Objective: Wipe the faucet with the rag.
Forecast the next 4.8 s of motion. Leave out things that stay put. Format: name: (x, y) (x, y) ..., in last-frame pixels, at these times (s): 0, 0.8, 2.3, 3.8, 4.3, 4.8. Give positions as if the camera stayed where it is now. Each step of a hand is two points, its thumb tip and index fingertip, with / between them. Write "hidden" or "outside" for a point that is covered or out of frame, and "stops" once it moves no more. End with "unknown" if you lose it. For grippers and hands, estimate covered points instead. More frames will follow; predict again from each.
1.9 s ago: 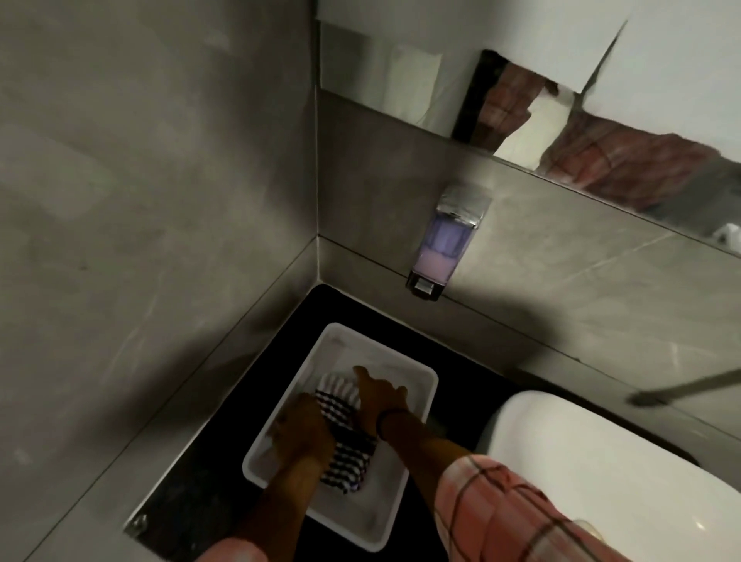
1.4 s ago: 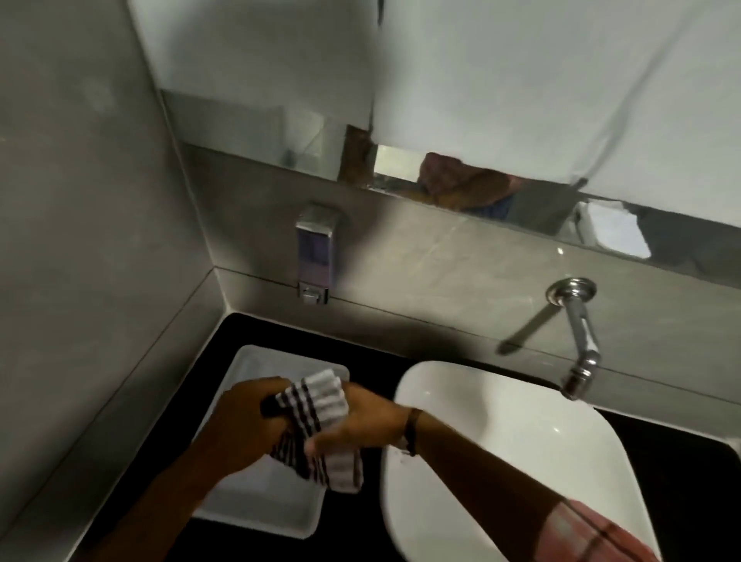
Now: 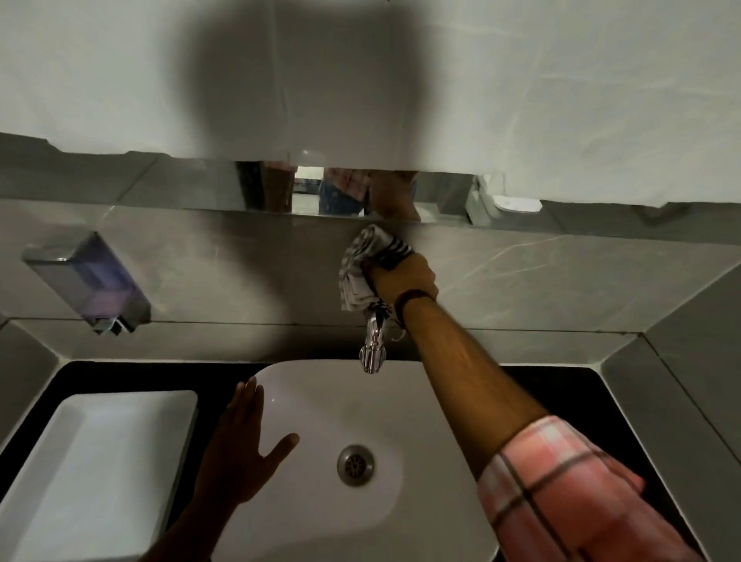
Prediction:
black and white checkered rag: (368, 267) (365, 277) (369, 285) (362, 284) (357, 285) (364, 322)
right hand: (366, 254)/(383, 258) (355, 270)/(357, 274) (368, 261)/(361, 267) (343, 271)/(336, 284) (335, 279)/(332, 290) (350, 303)/(366, 298)

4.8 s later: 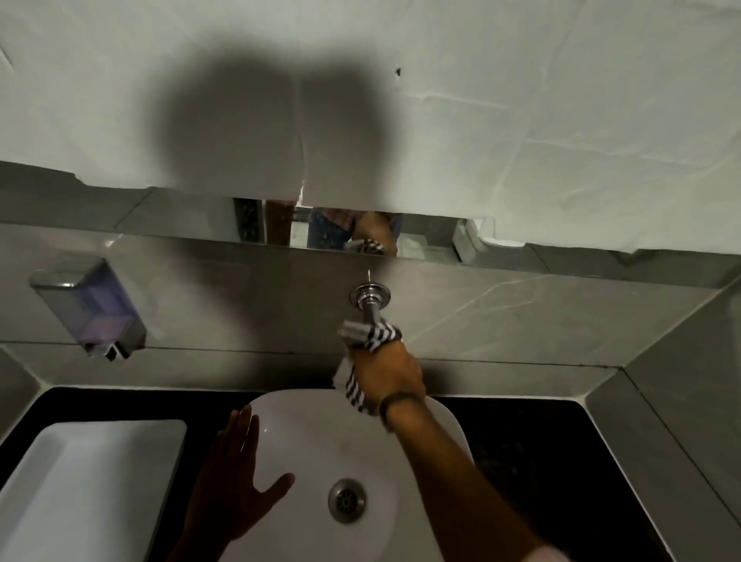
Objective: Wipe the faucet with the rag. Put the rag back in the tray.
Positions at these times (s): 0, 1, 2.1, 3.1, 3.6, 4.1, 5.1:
black and white checkered rag: (364, 353) (364, 335) (358, 392) (400, 517) (431, 538) (287, 538) (71, 524)
left hand: (293, 470)/(249, 415) (290, 470)/(250, 417) (289, 472)/(252, 412) (380, 503)/(390, 500) (393, 517)/(405, 528) (234, 556)/(237, 487) (51, 503)/(55, 483)
right hand: (350, 334)/(365, 329) (353, 320)/(348, 327) (345, 379)/(342, 369) unknown

